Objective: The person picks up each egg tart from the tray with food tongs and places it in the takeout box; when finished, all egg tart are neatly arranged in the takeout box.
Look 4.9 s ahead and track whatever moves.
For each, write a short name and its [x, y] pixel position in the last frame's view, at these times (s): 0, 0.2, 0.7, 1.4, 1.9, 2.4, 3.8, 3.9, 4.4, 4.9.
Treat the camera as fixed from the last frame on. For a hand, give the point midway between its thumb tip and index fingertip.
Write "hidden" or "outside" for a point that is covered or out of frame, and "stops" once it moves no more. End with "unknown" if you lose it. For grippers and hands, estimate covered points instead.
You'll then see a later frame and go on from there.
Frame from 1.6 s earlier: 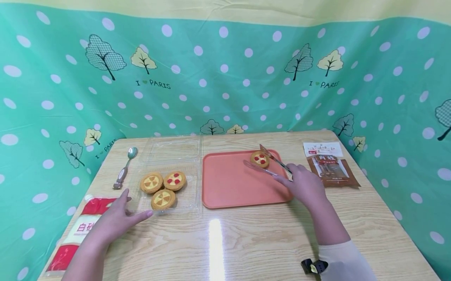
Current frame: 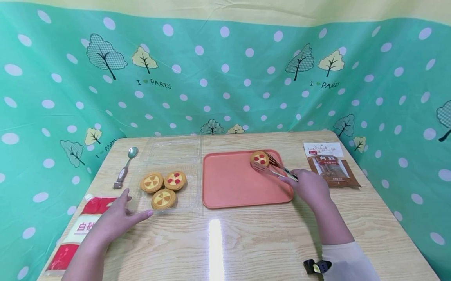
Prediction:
metal food tongs: [278, 170] [277, 170] [268, 168] [242, 171] [222, 178] [210, 187] [203, 190] [203, 189] [212, 180] [230, 173]
egg tart with red dots: [259, 160] [258, 159] [249, 158] [221, 164] [200, 171] [186, 182] [184, 196] stops
right hand: [285, 176] [285, 176] [277, 177] [253, 182] [235, 187] [223, 194] [215, 198] [215, 196] [225, 186] [244, 182]

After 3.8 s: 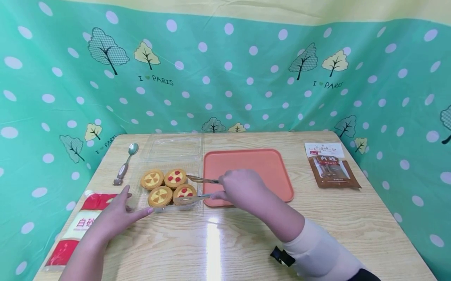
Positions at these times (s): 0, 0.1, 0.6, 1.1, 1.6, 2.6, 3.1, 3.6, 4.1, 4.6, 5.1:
metal food tongs: [207, 189] [207, 188] [218, 179] [237, 173] [272, 165] [309, 163] [306, 172] [305, 177] stops
right hand: [217, 196] [217, 194] [226, 185] [245, 181] [278, 173] [317, 172] [312, 186] [306, 192] [302, 167] [269, 148] [234, 139]

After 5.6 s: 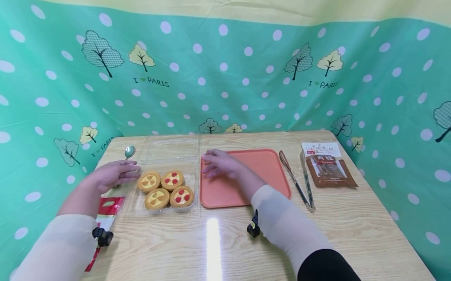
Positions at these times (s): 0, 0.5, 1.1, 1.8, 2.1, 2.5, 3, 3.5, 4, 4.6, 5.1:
clear plastic takeout box: [166, 180] [166, 180] [163, 175] [162, 179] [160, 183] [159, 187] stops
left hand: [129, 164] [132, 164] [131, 166] [129, 164] [123, 160] [119, 172] [113, 192] [113, 217] [113, 220] stops
right hand: [201, 154] [195, 159] [194, 158] [193, 163] [192, 164] [192, 163] [195, 176] [191, 201] [189, 213] stops

